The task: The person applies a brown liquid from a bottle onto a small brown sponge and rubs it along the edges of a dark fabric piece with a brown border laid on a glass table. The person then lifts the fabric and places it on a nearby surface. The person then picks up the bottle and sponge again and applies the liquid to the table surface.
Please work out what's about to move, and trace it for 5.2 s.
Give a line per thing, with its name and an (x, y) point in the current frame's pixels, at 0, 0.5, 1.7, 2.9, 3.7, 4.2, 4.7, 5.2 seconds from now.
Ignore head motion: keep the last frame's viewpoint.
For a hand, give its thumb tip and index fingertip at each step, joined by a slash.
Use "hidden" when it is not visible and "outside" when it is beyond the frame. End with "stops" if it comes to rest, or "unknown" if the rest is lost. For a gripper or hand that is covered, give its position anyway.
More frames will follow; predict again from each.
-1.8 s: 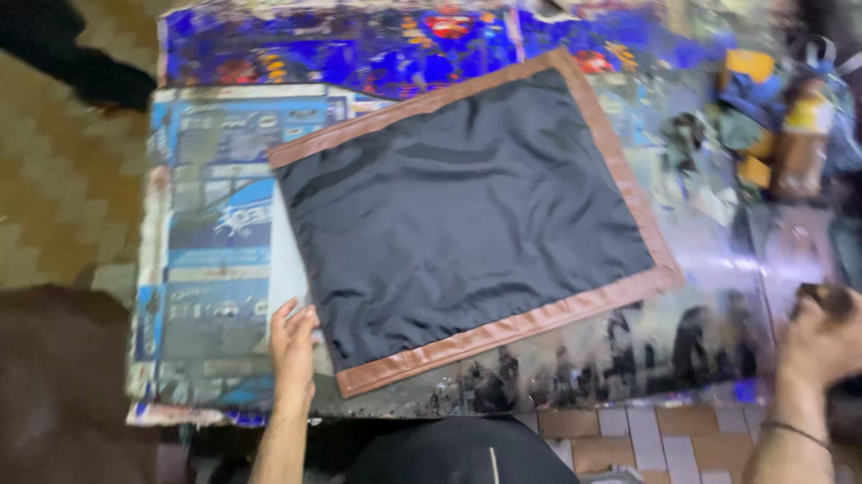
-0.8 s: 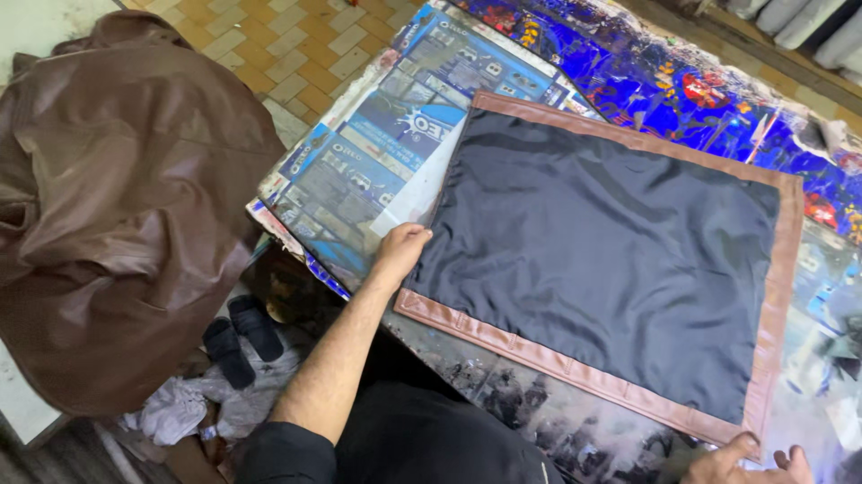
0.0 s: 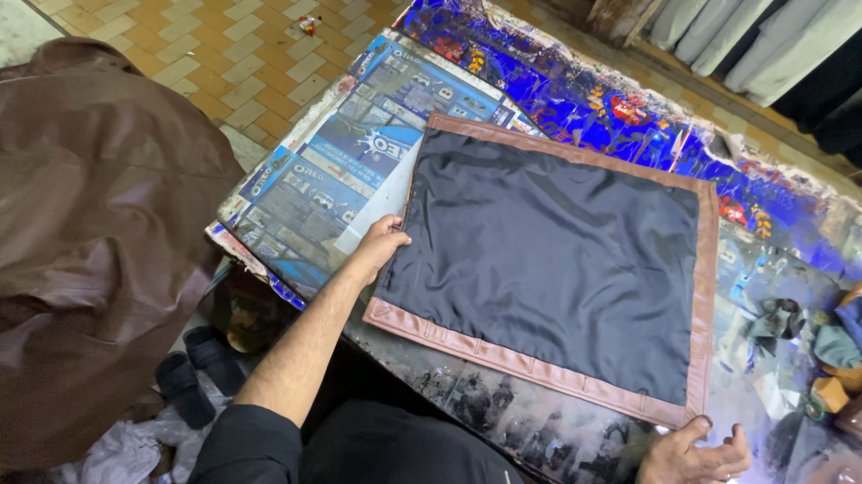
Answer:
dark fabric panel with brown leather border: (550, 262) (532, 252) (512, 283) (266, 208) outside outside outside outside
left hand: (406, 243)/(406, 228) (396, 249)/(399, 240) (378, 270)/(381, 256) (187, 164)/(193, 147) outside outside outside outside
right hand: (699, 431)/(731, 436) (702, 426)/(739, 435) (705, 367)/(733, 357) (389, 282)/(401, 264) (273, 159)/(276, 133) (227, 199)/(217, 175) (262, 165)/(260, 138) (274, 160)/(281, 139)

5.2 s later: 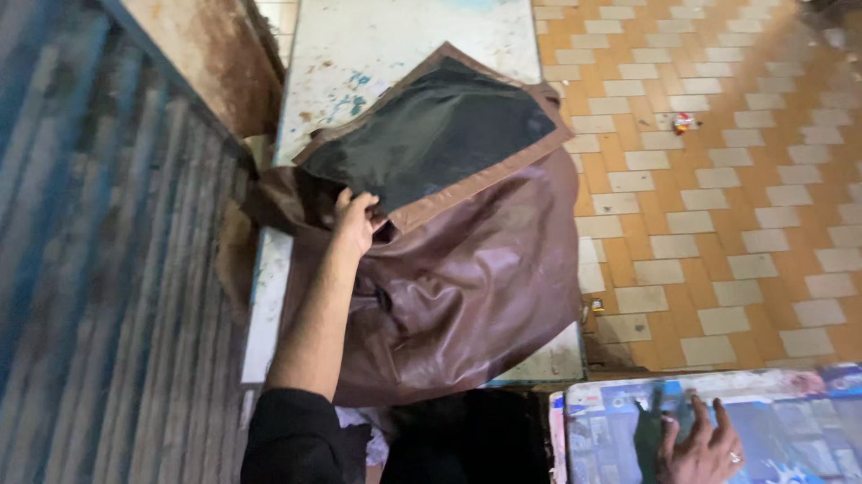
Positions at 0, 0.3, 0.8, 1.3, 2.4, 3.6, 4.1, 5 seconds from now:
dark fabric panel with brown leather border: (434, 137) (433, 170) (398, 242) (362, 309) hidden hidden hidden hidden
left hand: (373, 198)/(364, 186) (352, 239)/(345, 220) (319, 384)/(311, 350) outside/(316, 465) outside outside outside outside
right hand: (668, 414)/(697, 403) (690, 427)/(716, 417) (702, 440)/(721, 425) (697, 451)/(715, 435) outside outside outside outside

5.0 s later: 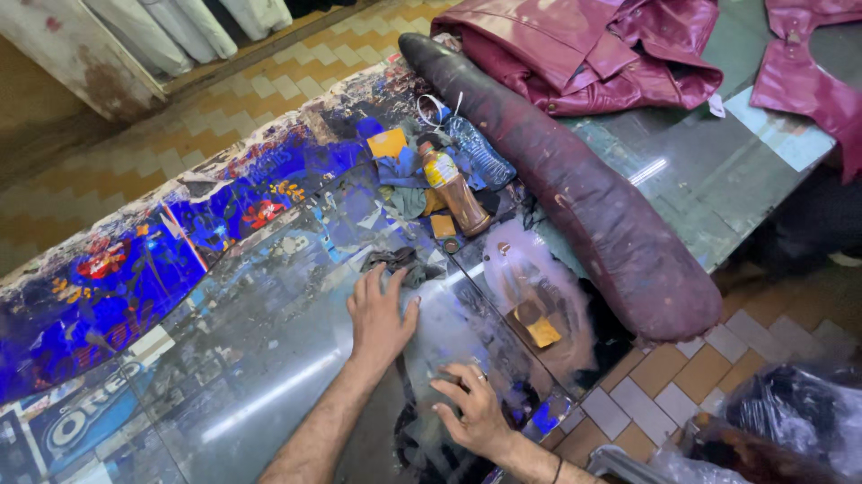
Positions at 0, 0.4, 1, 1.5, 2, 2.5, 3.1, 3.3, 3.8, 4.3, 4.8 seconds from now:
brown-stained yellow sponge: (536, 325) (536, 325) (536, 325) (536, 325) (536, 325) (531, 322) (538, 261) (519, 242) (492, 239) (535, 308) (542, 352)
brown bottle with yellow label: (453, 188) (453, 188) (453, 188) (453, 188) (453, 188) (453, 188) (442, 176) (439, 174) (396, 208) (391, 317) (444, 385)
crumpled dark grey rag: (393, 263) (375, 239) (361, 209) stops
left hand: (408, 299)/(394, 269) (402, 262)/(386, 241) (394, 332)/(376, 302) (331, 395)/(329, 361) (294, 441)/(333, 398) (309, 370)/(350, 330) (457, 179)/(412, 171) (458, 178)/(414, 173) (419, 224)/(359, 194) (406, 337)/(357, 298) (439, 415)/(420, 357)
right hand: (433, 401)/(431, 377) (450, 401)/(451, 381) (444, 397)/(446, 380) (438, 401)/(440, 384) (432, 403)/(436, 384) (504, 364)/(517, 343) (514, 267)/(517, 243) (502, 243)/(501, 224) (480, 246)/(471, 235) (514, 312)/(506, 304) (534, 363)/(528, 334)

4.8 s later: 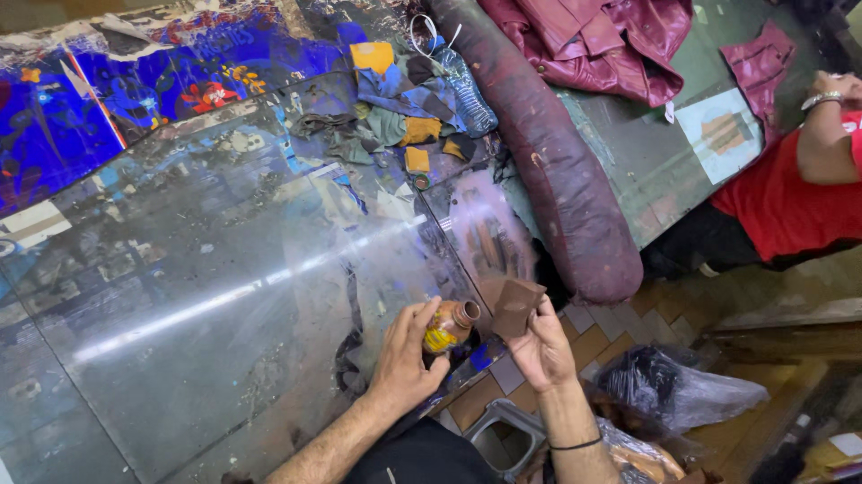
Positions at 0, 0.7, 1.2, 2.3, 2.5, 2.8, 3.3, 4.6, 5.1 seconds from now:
brown-stained yellow sponge: (516, 307) (509, 314) (521, 309) (531, 308) (503, 310) (520, 302) (512, 304) (512, 324) (515, 321)
brown bottle with yellow label: (446, 327) (449, 338) (450, 337) (450, 340) (448, 347) (443, 351) (440, 357) (449, 369) (452, 375)
left hand: (440, 355)/(434, 296) (437, 368)/(445, 313) (436, 369)/(440, 312) (438, 376)/(436, 314) (443, 378)/(435, 314) (444, 386)/(434, 310) (429, 403)/(445, 322) (433, 408)/(449, 348) (434, 412)/(452, 354)
right hand: (536, 313)/(528, 287) (509, 334)/(522, 312) (518, 329)/(527, 304) (514, 332)/(522, 306) (496, 329)/(501, 307) (515, 326)/(525, 295) (503, 327)/(502, 302) (511, 334)/(508, 310) (492, 356)/(486, 351)

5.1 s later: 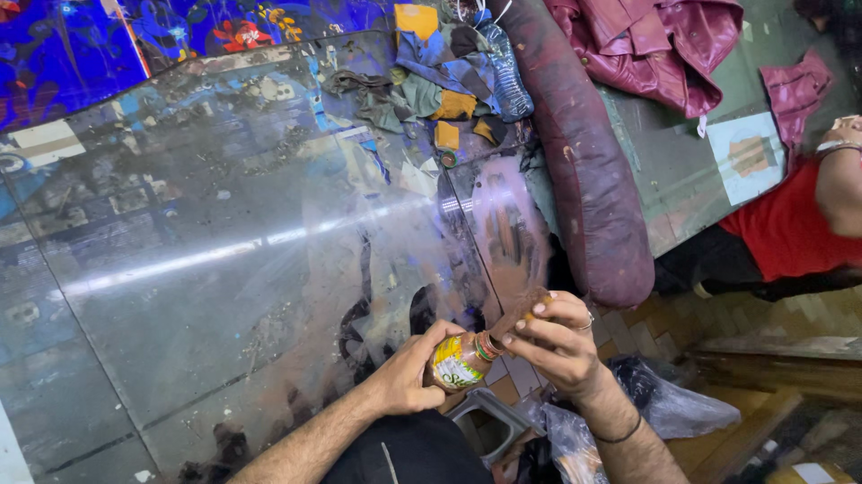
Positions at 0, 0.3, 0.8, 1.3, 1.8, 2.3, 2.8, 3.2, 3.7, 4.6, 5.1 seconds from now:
brown-stained yellow sponge: (519, 317) (532, 298) (515, 314) (521, 313) (528, 311) (512, 335) (521, 342) (515, 326) (532, 311) (497, 170) (507, 248)
brown bottle with yellow label: (461, 360) (460, 355) (459, 361) (461, 361) (456, 352) (458, 359) (460, 358) (460, 356) (462, 354) (409, 350) (410, 341)
left hand: (442, 394)/(465, 340) (440, 389)/(464, 336) (442, 394)/(464, 341) (442, 394)/(468, 344) (438, 387)/(460, 332) (447, 392)/(461, 334) (447, 391)/(464, 333) (443, 391)/(463, 334) (446, 387)/(465, 329) (402, 384)/(408, 320) (398, 374)/(406, 312)
right hand: (508, 348)/(506, 341) (525, 325)/(519, 320) (507, 337)/(502, 335) (512, 336)/(507, 341) (540, 324)/(543, 289) (513, 338)/(506, 327) (534, 344)/(529, 327) (530, 326)/(520, 315) (535, 321)/(534, 304) (509, 178)/(506, 162) (511, 236)/(505, 234)

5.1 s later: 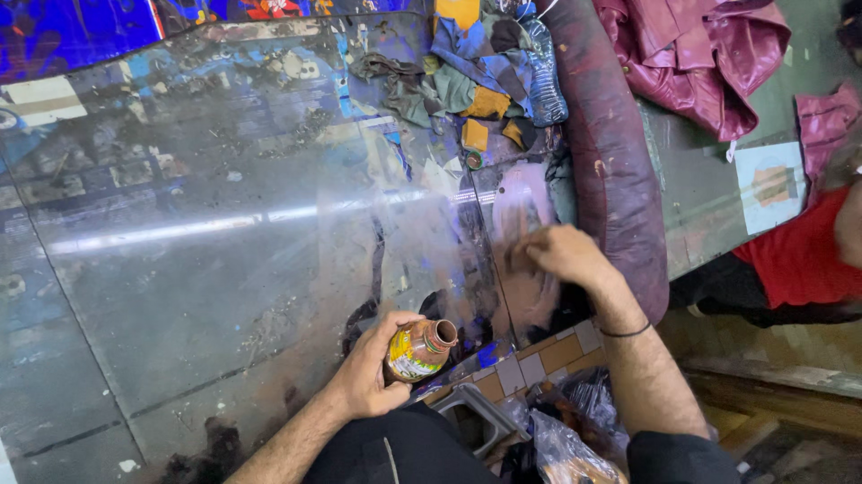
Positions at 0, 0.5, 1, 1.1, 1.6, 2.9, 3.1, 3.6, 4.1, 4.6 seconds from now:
brown-stained yellow sponge: (523, 255) (523, 237) (528, 236) (536, 190) (526, 265) (478, 388) (458, 398) (443, 388) (436, 373) (462, 381)
brown bottle with yellow label: (419, 350) (417, 349) (414, 346) (417, 346) (407, 361) (383, 403) (380, 407) (381, 421) (374, 415) (391, 410)
left hand: (403, 382)/(418, 319) (402, 382)/(417, 318) (402, 380)/(414, 315) (403, 381)/(415, 316) (391, 394)/(411, 331) (362, 430)/(384, 371) (359, 437)/(382, 379) (356, 447)/(382, 388) (352, 444)/(380, 387) (369, 440)/(396, 381)
right hand: (529, 245)/(522, 240) (525, 209)/(518, 209) (534, 217)/(528, 212) (541, 194)/(535, 189) (533, 262)/(524, 255) (504, 405)/(493, 366) (472, 418)/(488, 387) (457, 394)/(454, 391) (449, 398)/(450, 384) (464, 398)/(472, 385)

